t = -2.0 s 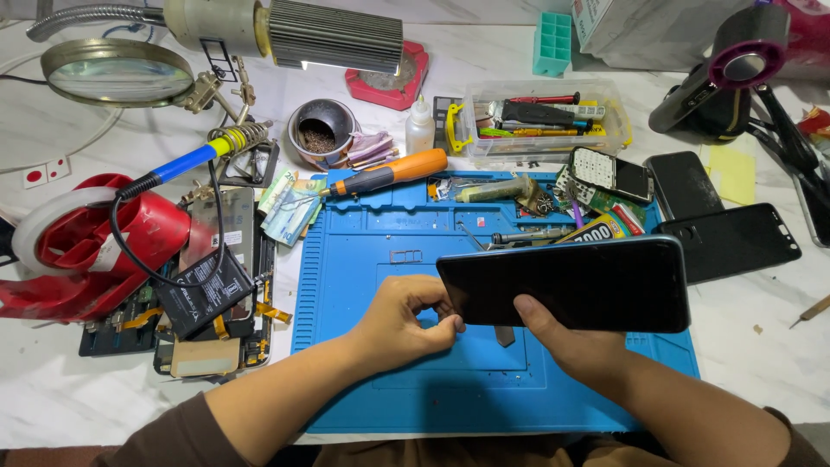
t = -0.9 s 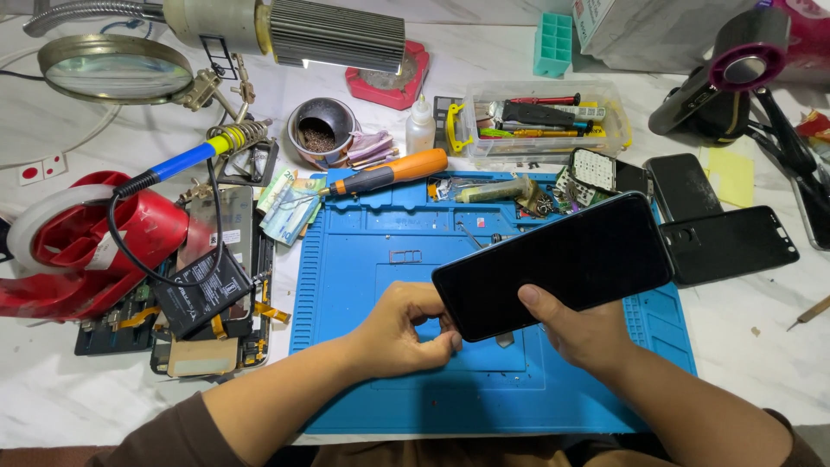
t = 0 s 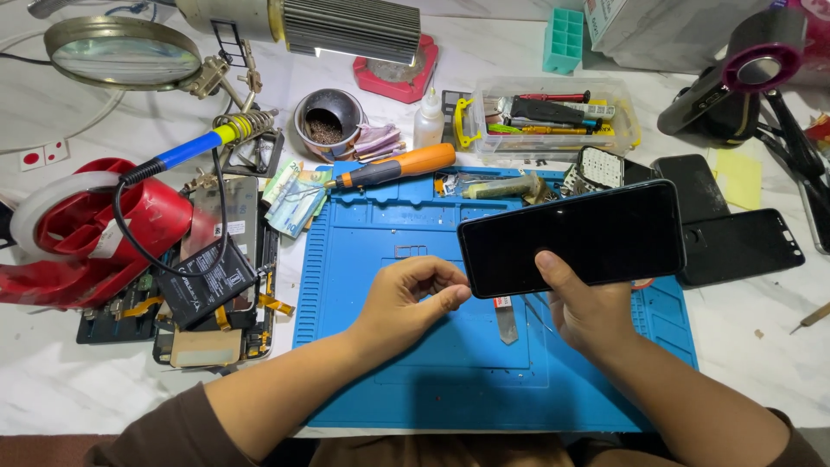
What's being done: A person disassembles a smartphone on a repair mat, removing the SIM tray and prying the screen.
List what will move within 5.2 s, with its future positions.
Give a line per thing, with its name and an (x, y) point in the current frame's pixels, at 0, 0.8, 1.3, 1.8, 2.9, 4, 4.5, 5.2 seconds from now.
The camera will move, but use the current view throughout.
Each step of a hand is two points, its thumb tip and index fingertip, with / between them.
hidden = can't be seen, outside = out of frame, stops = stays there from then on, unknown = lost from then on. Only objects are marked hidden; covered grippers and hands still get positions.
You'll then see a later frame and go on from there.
blue smartphone with black screen: (573, 240) (577, 264) (558, 247) (597, 249) (555, 258) (445, 272) (450, 261) (458, 298)
left hand: (468, 283)/(467, 280) (470, 294)/(461, 296) (462, 291)/(451, 303) (443, 264)/(459, 258) (451, 292)/(457, 289) (435, 242)/(445, 258) (458, 279)/(456, 255) (473, 322)/(464, 252)
right hand: (549, 265)/(546, 235) (544, 279)/(541, 275) (542, 264)/(535, 228) (605, 251)/(594, 217) (531, 278)/(528, 249) unknown

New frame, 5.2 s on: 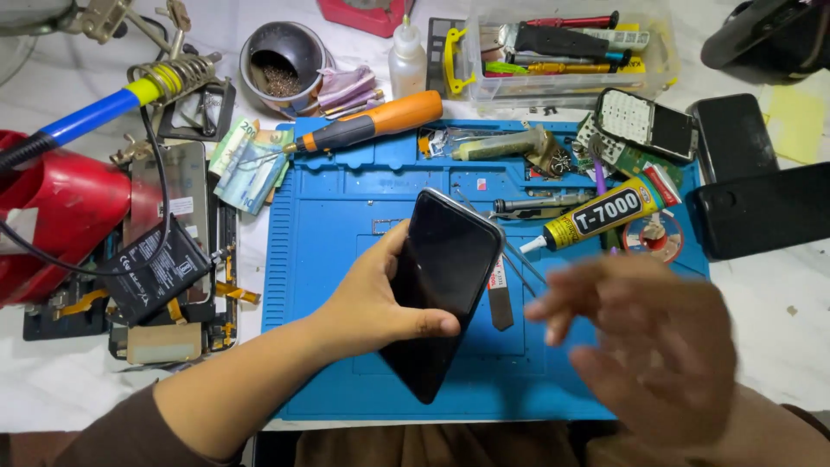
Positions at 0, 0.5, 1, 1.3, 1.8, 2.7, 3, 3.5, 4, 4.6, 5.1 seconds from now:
blue smartphone with black screen: (441, 292) (439, 319) (403, 343) (400, 342) (446, 323) (745, 204) (505, 304) (444, 352) stops
smartphone in clear colorful case: (734, 143) (734, 143) (734, 143) (734, 143) (734, 143) (734, 143) (734, 143) (734, 143) (740, 139) outside (497, 196)
SIM tray: (386, 226) (386, 226) (386, 226) (386, 226) (386, 226) (386, 226) (386, 226) (402, 237) (413, 225) (415, 206) (422, 232)
left hand: (455, 327)/(451, 232) (463, 323)/(461, 255) (444, 288)/(497, 342) (446, 288)/(502, 338) (446, 290)/(457, 253) (318, 185)/(317, 195) (388, 239)/(388, 217) (391, 240)/(392, 236) (393, 229)/(398, 233) (407, 240)/(421, 224) (429, 280)/(450, 242)
right hand: (581, 354)/(598, 289) (520, 283)/(508, 243) (503, 293)/(494, 266) (506, 291)/(494, 263) (514, 271)/(499, 232) (743, 166)/(706, 159) (518, 284)/(489, 259) (521, 274)/(499, 245) (698, 163)/(772, 110) outside (568, 245)/(581, 180)

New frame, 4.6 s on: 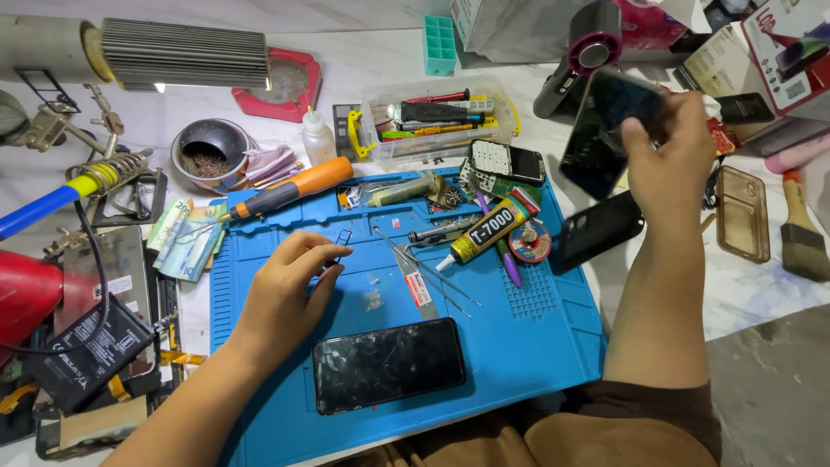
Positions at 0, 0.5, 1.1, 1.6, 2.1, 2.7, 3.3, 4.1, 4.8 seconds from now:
smartphone in clear colorful case: (612, 132) (391, 218) (372, 307) (363, 306) (365, 312) (363, 310) (376, 302) (352, 287) (358, 337)
SIM tray: (341, 241) (350, 256) (363, 278) (371, 292) hidden hidden hidden (324, 265) (363, 303)
left hand: (339, 268)/(348, 253) (358, 290)/(371, 260) (340, 315)/(356, 294) (357, 341)/(363, 309) (349, 353)/(370, 317) (348, 356)/(370, 319) (369, 347)/(362, 284) (336, 297)/(324, 282) (309, 368)/(362, 319)
right hand: (634, 125)/(655, 114) (452, 241)/(452, 196) (409, 306)/(407, 249) (433, 325)/(406, 293) (429, 318)/(402, 312) (430, 312)/(406, 313) (422, 296)/(415, 291) (396, 287)/(397, 269) (420, 328)/(398, 307)

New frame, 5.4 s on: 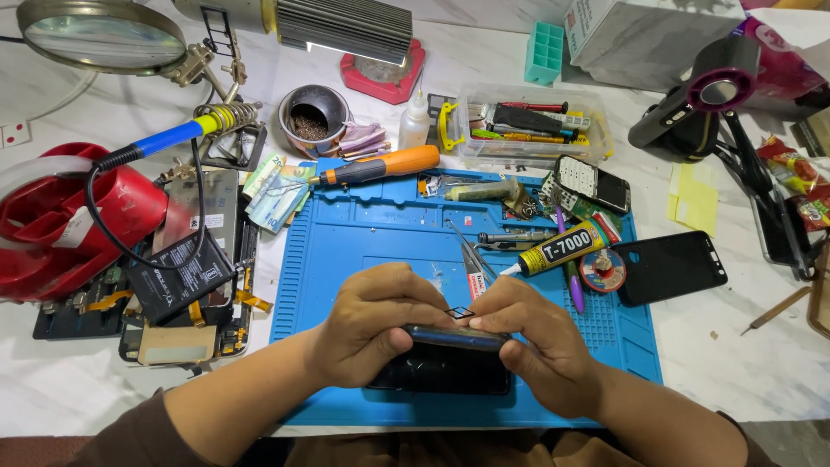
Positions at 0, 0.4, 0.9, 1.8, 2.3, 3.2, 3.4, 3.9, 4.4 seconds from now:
smartphone in clear colorful case: (456, 339) (454, 335) (454, 338) (452, 332) (452, 332) (441, 286) (444, 287) (468, 301) (479, 320)
SIM tray: (459, 313) (456, 311) (462, 314) (459, 311) (458, 308) (427, 235) (424, 235) (450, 268) (458, 287)
left hand: (404, 337)/(454, 324) (409, 325)/(451, 323) (410, 330)/(457, 325) (398, 314)/(455, 322) (400, 312)/(452, 319) (396, 267)/(430, 249) (402, 267)/(423, 251) (432, 299)/(446, 280) (430, 315)/(451, 298)
right hand: (508, 346)/(471, 329) (505, 344)/(471, 328) (511, 348)/(477, 339) (512, 347)/(473, 332) (510, 346)/(471, 330) (465, 305)/(464, 275) (476, 303)/(466, 274) (506, 297)/(497, 271) (525, 332)/(518, 314)

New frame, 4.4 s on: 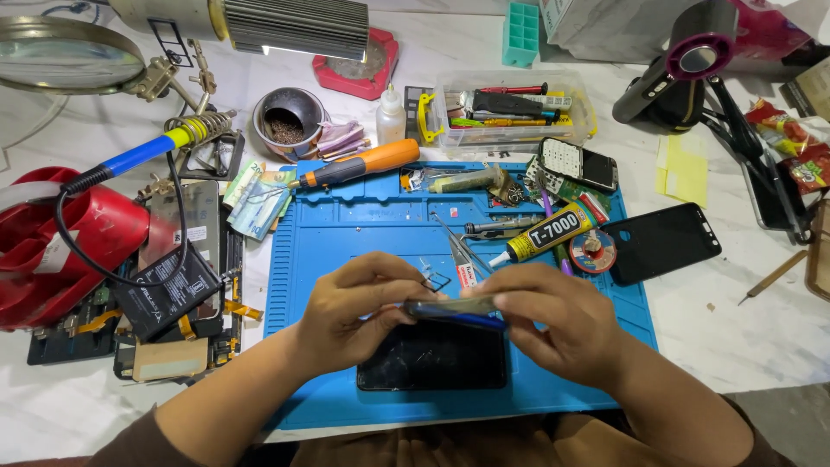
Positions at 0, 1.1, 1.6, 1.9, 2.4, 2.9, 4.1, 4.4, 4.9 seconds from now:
smartphone in clear colorful case: (459, 313) (452, 318) (442, 296) (442, 282) (451, 285) (451, 287) (451, 304) (445, 313) (436, 302)
SIM tray: (436, 282) (428, 298) (407, 246) (405, 253) (408, 300) hidden hidden hidden hidden
left hand: (409, 312)/(430, 293) (409, 347)/(420, 312) (400, 296)/(404, 266) (377, 267)/(394, 267) (407, 308)/(394, 296) (418, 320)/(379, 304) (412, 355)/(420, 249) (418, 361)/(443, 292) (406, 329)/(440, 283)
right hand: (507, 321)/(498, 304) (466, 343)/(450, 315) (488, 322)/(473, 292) (507, 279)/(490, 265) (509, 286)/(488, 275) (507, 294)/(488, 279) (496, 310)/(475, 297) (490, 320)/(466, 305) (483, 307)/(464, 296)

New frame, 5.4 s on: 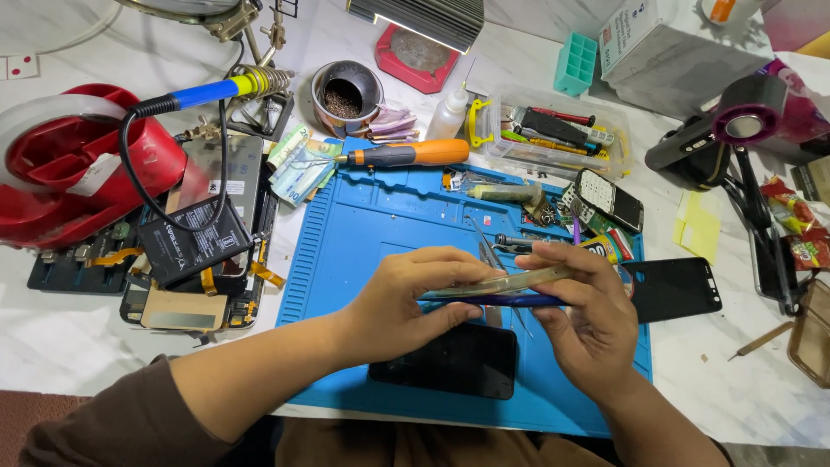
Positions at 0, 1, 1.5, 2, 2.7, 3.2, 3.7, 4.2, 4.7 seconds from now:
smartphone in clear colorful case: (498, 289) (523, 327) (542, 340) outside outside hidden hidden hidden hidden
left hand: (480, 308)/(498, 278) (473, 330)/(501, 309) (464, 318)/(491, 307) outside outside unknown
right hand: (540, 309)/(534, 289) (528, 346)/(531, 302) (593, 359)/(595, 340) (674, 352)/(716, 311) (593, 294)/(596, 276) (471, 402)/(455, 337) (463, 378)/(465, 318) (512, 354)/(542, 316) (812, 419)/outside

